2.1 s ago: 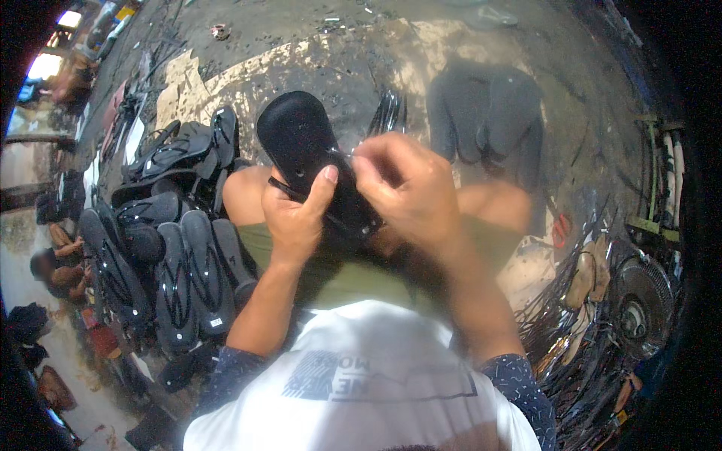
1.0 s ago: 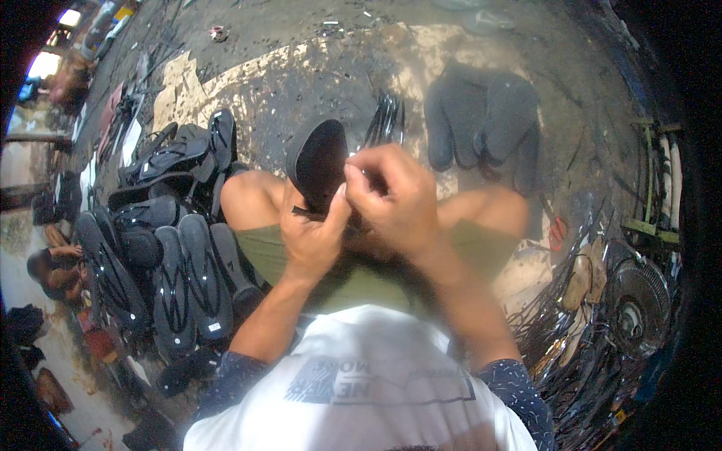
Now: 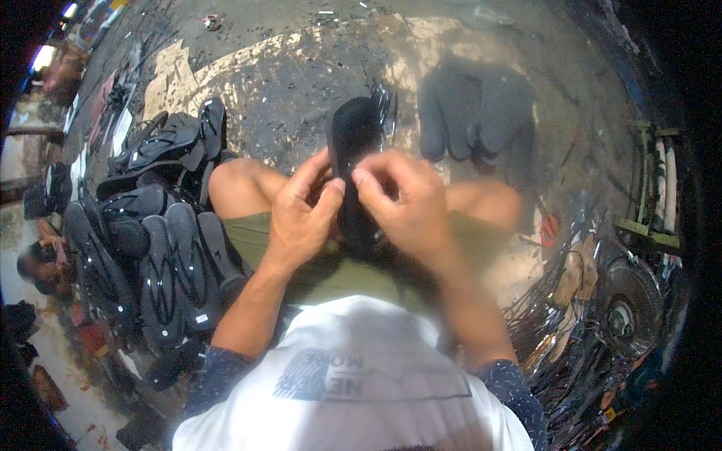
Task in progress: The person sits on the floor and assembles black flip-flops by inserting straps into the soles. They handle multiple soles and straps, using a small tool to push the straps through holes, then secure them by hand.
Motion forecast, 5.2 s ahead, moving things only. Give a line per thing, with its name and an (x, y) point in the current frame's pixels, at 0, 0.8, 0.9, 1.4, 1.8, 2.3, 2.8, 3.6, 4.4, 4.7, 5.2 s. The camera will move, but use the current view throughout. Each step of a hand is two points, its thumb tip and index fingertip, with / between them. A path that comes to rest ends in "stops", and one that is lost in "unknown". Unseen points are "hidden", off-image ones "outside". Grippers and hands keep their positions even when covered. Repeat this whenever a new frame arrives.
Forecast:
black flip-flop: (355, 163) (350, 154) (360, 156) (357, 148) (367, 151) (364, 152) (337, 196) (358, 166) hidden hidden (125, 286)
black flip-flop sole: hidden hidden hidden hidden hidden hidden hidden hidden (513, 112) (485, 112) (310, 166)
left hand: (335, 186)/(324, 153) (339, 186)/(322, 153) (342, 189)/(326, 157) (344, 180)/(332, 156) (348, 188)/(337, 157) (355, 181)/(349, 159) (291, 204)/(288, 181) (337, 184)/(325, 146) (78, 273)/(62, 253) (181, 194)/(177, 162) (257, 150)/(248, 134)
right hand: (362, 174)/(370, 171) (361, 182)/(370, 175) (366, 183)/(373, 174) (365, 174)/(376, 170) (367, 177)/(376, 172) (371, 175)/(384, 155) (406, 176)/(407, 161) (411, 176)/(420, 139) (478, 109)/(510, 99) (482, 132)/(515, 109) (383, 178)/(372, 152)

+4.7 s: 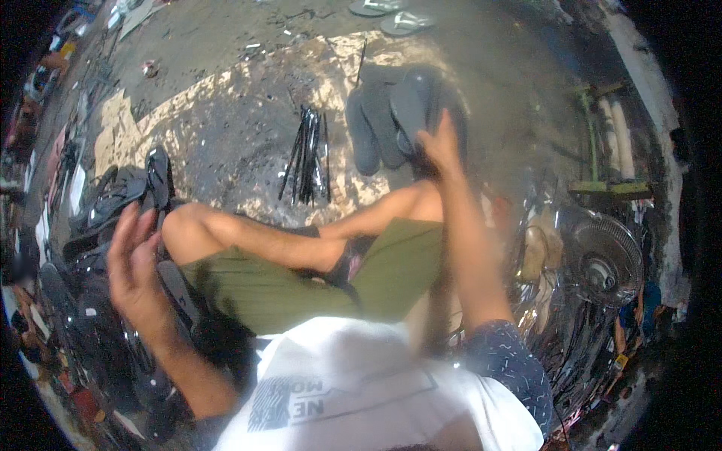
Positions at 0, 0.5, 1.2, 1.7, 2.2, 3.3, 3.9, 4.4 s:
black flip-flop sole: (413, 115) (247, 204) (247, 295) (247, 295) (247, 295) (247, 295) (248, 279) (243, 243)
black flip-flop strap: hidden hidden hidden (324, 144) (324, 114) (243, 209) (258, 220) (272, 231)
small metal strap tool: hidden hidden hidden hidden hidden (205, 195) (234, 212) (262, 228)
left hand: (135, 250)/(127, 220) (197, 197)/(188, 183) (229, 182)/(224, 162) (196, 212)/(198, 195) (206, 201)/(205, 185) (208, 206)/(203, 183) (229, 267)/(196, 232) (236, 233)/(228, 215)
right hand: (415, 135)/(444, 106) (317, 202)/(303, 179) (277, 179)/(275, 174) (320, 126)/(331, 122) (328, 86)/(329, 80) (239, 215)/(222, 196) (428, 382)/(405, 404) (286, 250)/(283, 239)

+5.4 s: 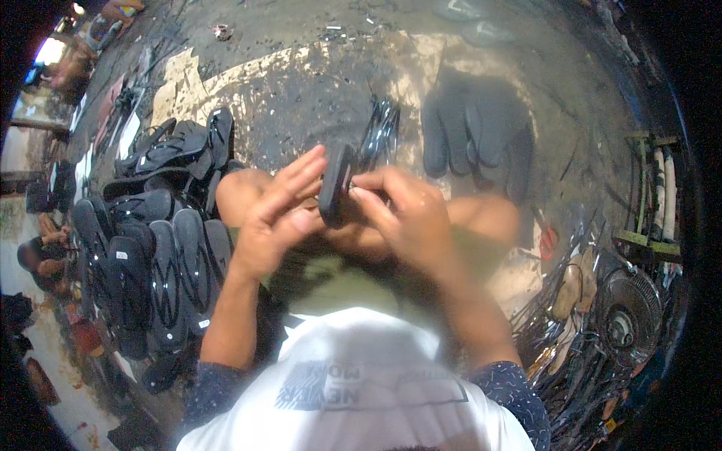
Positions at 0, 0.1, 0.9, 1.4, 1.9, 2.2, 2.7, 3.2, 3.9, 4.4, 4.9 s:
black flip-flop sole: (336, 186) (329, 189) (362, 185) (334, 214) (291, 178) (310, 184) (322, 179) (323, 177) (330, 173) (307, 167) hidden
black flip-flop sole: hidden hidden hidden hidden hidden hidden hidden hidden (496, 120) (496, 120) (486, 107)
black flip-flop strap: (359, 194) (356, 195) (354, 195) (330, 254) (325, 203) (332, 205) (344, 218) (348, 216) hidden hidden hidden
left hand: (324, 214)/(323, 167) (315, 209)/(312, 169) (332, 223)/(334, 209) (302, 153)/(318, 136) (284, 160)/(275, 130) (313, 180)/(304, 160) (328, 194)/(322, 174) (346, 178)/(311, 141) (345, 203)/(337, 189) (300, 200)/(283, 170) (114, 245)/(94, 232)
right hand: (354, 199)/(364, 186) (350, 201)/(361, 186) (370, 180)/(355, 183) (353, 213)/(337, 206) (399, 163)/(428, 149) (353, 169)/(356, 159) (344, 173)/(357, 164) (347, 189)/(353, 176) (345, 200)/(359, 192) (331, 196)/(339, 185) (461, 123)/(491, 110)

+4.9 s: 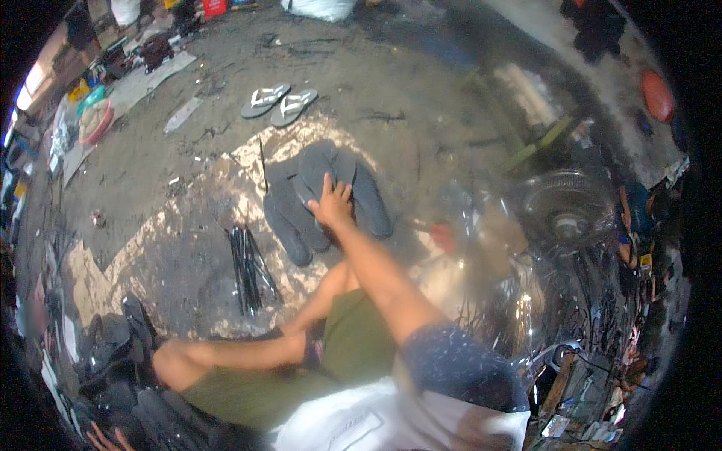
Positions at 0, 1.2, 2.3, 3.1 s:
black flip-flop sole: (320, 178) (224, 404) stops
black flip-flop strap: hidden (264, 246) (245, 287) (198, 344)
left hand: (109, 432)/(88, 424) (175, 365)/(154, 347) (165, 352)/(161, 339) (184, 353)/(173, 335)
right hand: (311, 204)/(329, 175) (258, 232)/(263, 229) (250, 305)/(247, 302) (191, 350)/(178, 341)

